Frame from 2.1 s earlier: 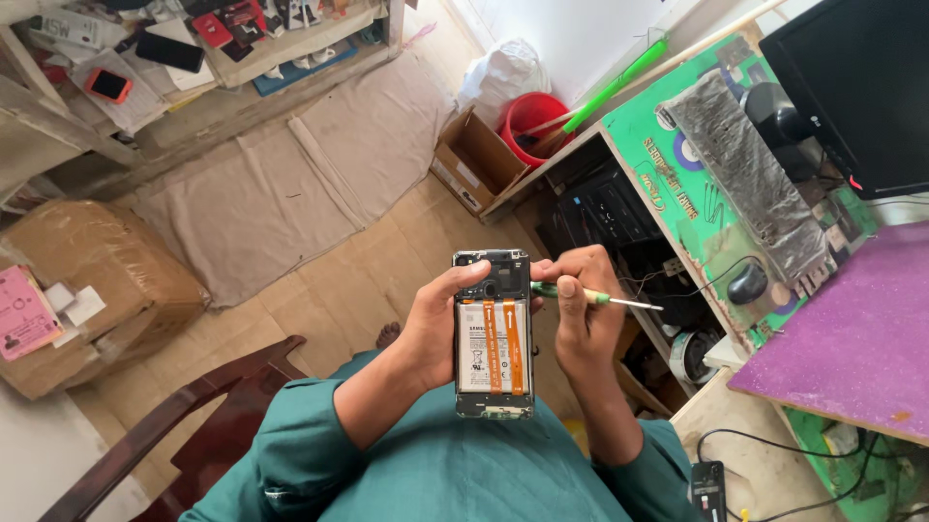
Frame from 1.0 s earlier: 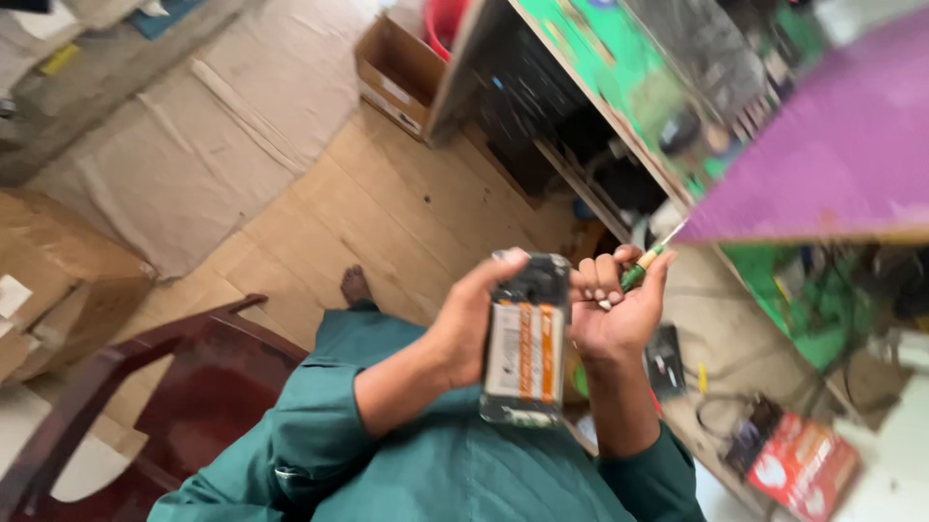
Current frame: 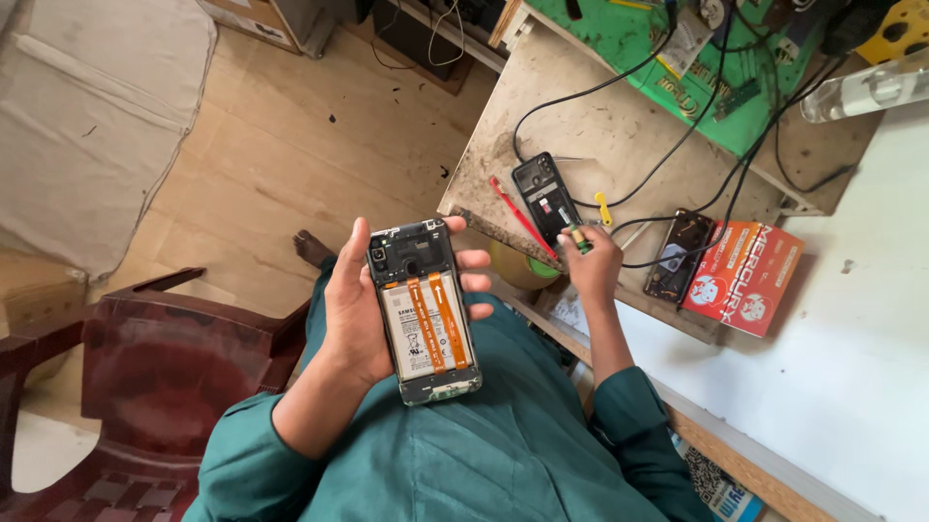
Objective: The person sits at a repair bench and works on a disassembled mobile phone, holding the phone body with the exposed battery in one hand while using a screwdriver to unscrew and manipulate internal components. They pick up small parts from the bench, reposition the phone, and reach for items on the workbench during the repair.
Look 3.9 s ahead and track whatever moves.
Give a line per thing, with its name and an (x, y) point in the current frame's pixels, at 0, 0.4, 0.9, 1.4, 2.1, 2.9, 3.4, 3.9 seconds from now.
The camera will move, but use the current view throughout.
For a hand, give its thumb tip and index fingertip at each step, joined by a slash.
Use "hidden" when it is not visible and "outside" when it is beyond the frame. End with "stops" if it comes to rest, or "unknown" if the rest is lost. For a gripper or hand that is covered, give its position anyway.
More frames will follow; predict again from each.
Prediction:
opened phone body with exposed battery: (424, 312) (425, 304) (361, 263) (124, 193) outside outside outside outside
green and yellow screwdriver: (578, 236) (562, 242) (571, 219) (141, 36) outside outside outside outside
left hand: (353, 218)/(461, 219) (351, 208)/(463, 212) (285, 163)/(407, 167) (17, 70)/(170, 80) outside outside outside outside
right hand: (560, 231)/(568, 225) (549, 236)/(550, 224) (555, 206)/(562, 205) (106, 56)/(121, 48) outside outside outside outside

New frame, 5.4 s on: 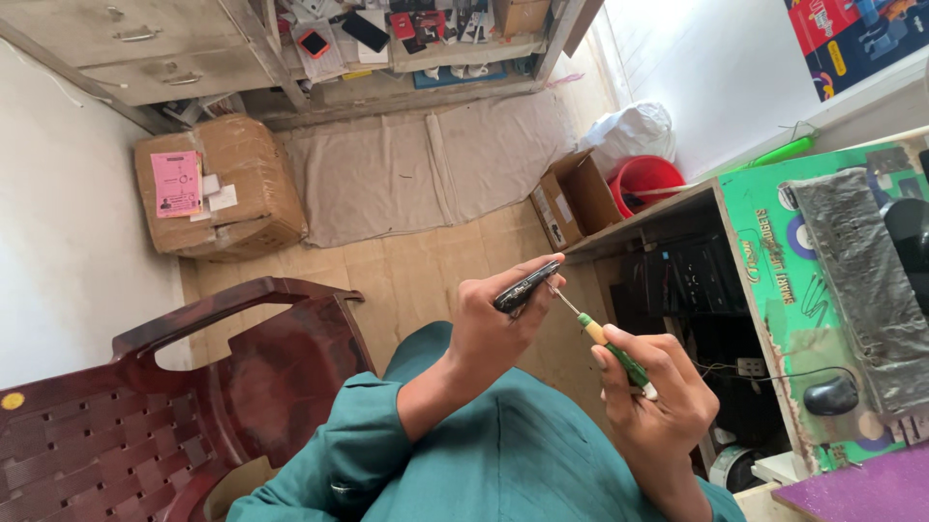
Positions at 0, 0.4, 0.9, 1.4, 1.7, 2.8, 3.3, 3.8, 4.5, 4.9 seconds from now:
opened phone body with exposed battery: (527, 286) (524, 286) (531, 279) (545, 273) (549, 274) (563, 296) (584, 313) (585, 351) outside outside
green and yellow screwdriver: (602, 338) (601, 334) (610, 312) (626, 305) (632, 307) (640, 331) (663, 355) (637, 403) hidden hidden
left hand: (552, 283)/(558, 253) (548, 283)/(551, 250) (555, 276)/(557, 242) (571, 269)/(570, 237) (575, 271)/(577, 240) (585, 296)/(590, 266) (606, 319)/(615, 296) (606, 361)/(615, 343) (669, 444)/(725, 517) outside
right hand: (598, 345)/(613, 324) (596, 340)/(610, 320) (605, 311)/(614, 304) (621, 304)/(627, 298) (631, 303)/(635, 296) (635, 320)/(639, 317) (664, 349)/(670, 349) (642, 400)/(645, 388) outside outside

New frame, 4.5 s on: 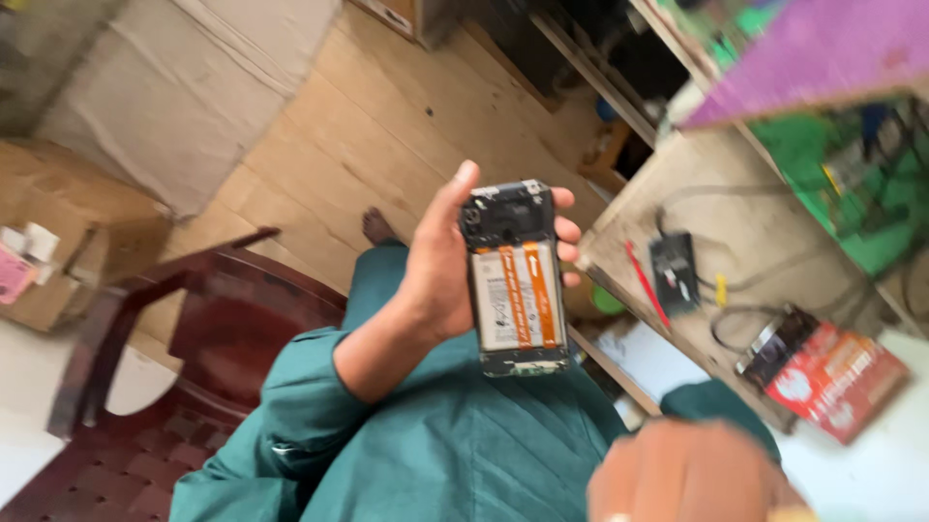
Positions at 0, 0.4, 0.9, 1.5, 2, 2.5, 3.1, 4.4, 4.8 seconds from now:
opened phone body with exposed battery: (515, 278) (610, 367) (659, 414) (627, 373) (621, 384) (611, 386) (613, 383) (610, 361) (657, 365)
green and yellow screwdriver: hidden hidden outside (737, 314) (707, 318) (711, 321) stops
black phone back cover: (674, 274) (674, 274) (674, 274) (674, 274) (674, 274) (674, 274) (674, 274) (724, 292) (686, 380)
small SIM card tray: (672, 280) (672, 280) (672, 280) (672, 280) (672, 280) (671, 280) (714, 258) hidden (714, 261)
left hand: (467, 163)/(566, 196) (556, 249)/(662, 290) (610, 312)/(718, 355) (575, 296)/(674, 305) (567, 307)/(664, 317) (555, 311)/(651, 317) (557, 307)/(653, 312) (575, 295)/(649, 296) (675, 375)/(685, 293)
right hand: outside outside outside (723, 314)/(737, 311) (684, 294)/(699, 289) (666, 272)/(678, 274) (713, 248)/(724, 248) (753, 310)/(754, 307) (738, 386)/(738, 378)

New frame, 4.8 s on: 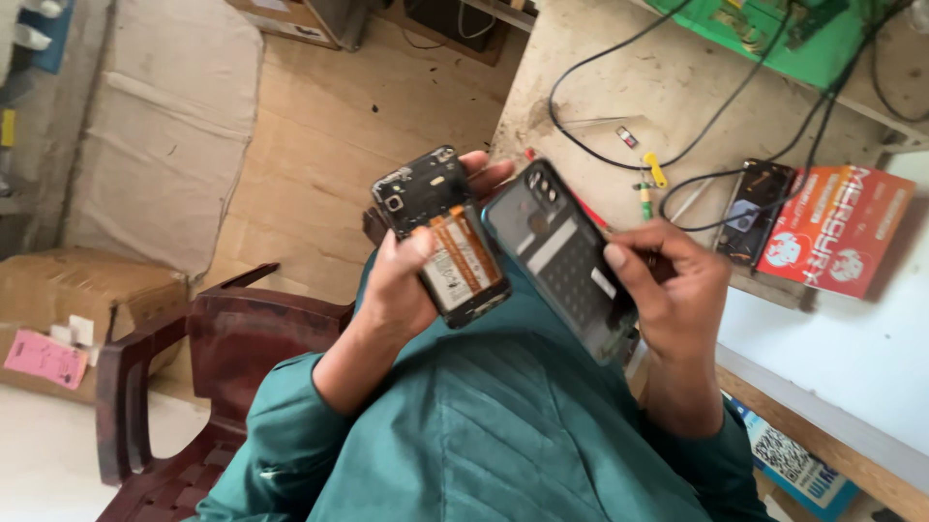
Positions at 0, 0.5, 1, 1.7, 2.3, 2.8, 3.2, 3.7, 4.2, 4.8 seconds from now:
opened phone body with exposed battery: (441, 238) (412, 240) (401, 246) (396, 235) (350, 209) (268, 177) (353, 203) (417, 246) (427, 244) (366, 142)
black phone back cover: (560, 261) (503, 301) (474, 306) (471, 297) (438, 278) (416, 247) (568, 184) (617, 150) stops
red toothbrush: (584, 207) (584, 207) (584, 207) (584, 207) (584, 207) (584, 207) (584, 207) (584, 207) (566, 189) (726, 104)
left hand: (424, 235)/(476, 156) (407, 279)/(464, 175) (391, 284)/(452, 179) (373, 270)/(450, 168) (321, 239)/(400, 140) (243, 236)/(327, 110) (299, 177)/(372, 120) (363, 204)/(449, 165) (355, 218)/(461, 175) (286, 95)/(404, 74)
right hand: (612, 249)/(615, 240) (545, 302)/(553, 248) (465, 351)/(469, 242) (454, 399)/(433, 276) (547, 262)/(518, 242) (545, 241)/(490, 253) (618, 210)/(597, 219) (639, 165)/(649, 156) (525, 160)/(536, 145) (708, 90)/(738, 79)

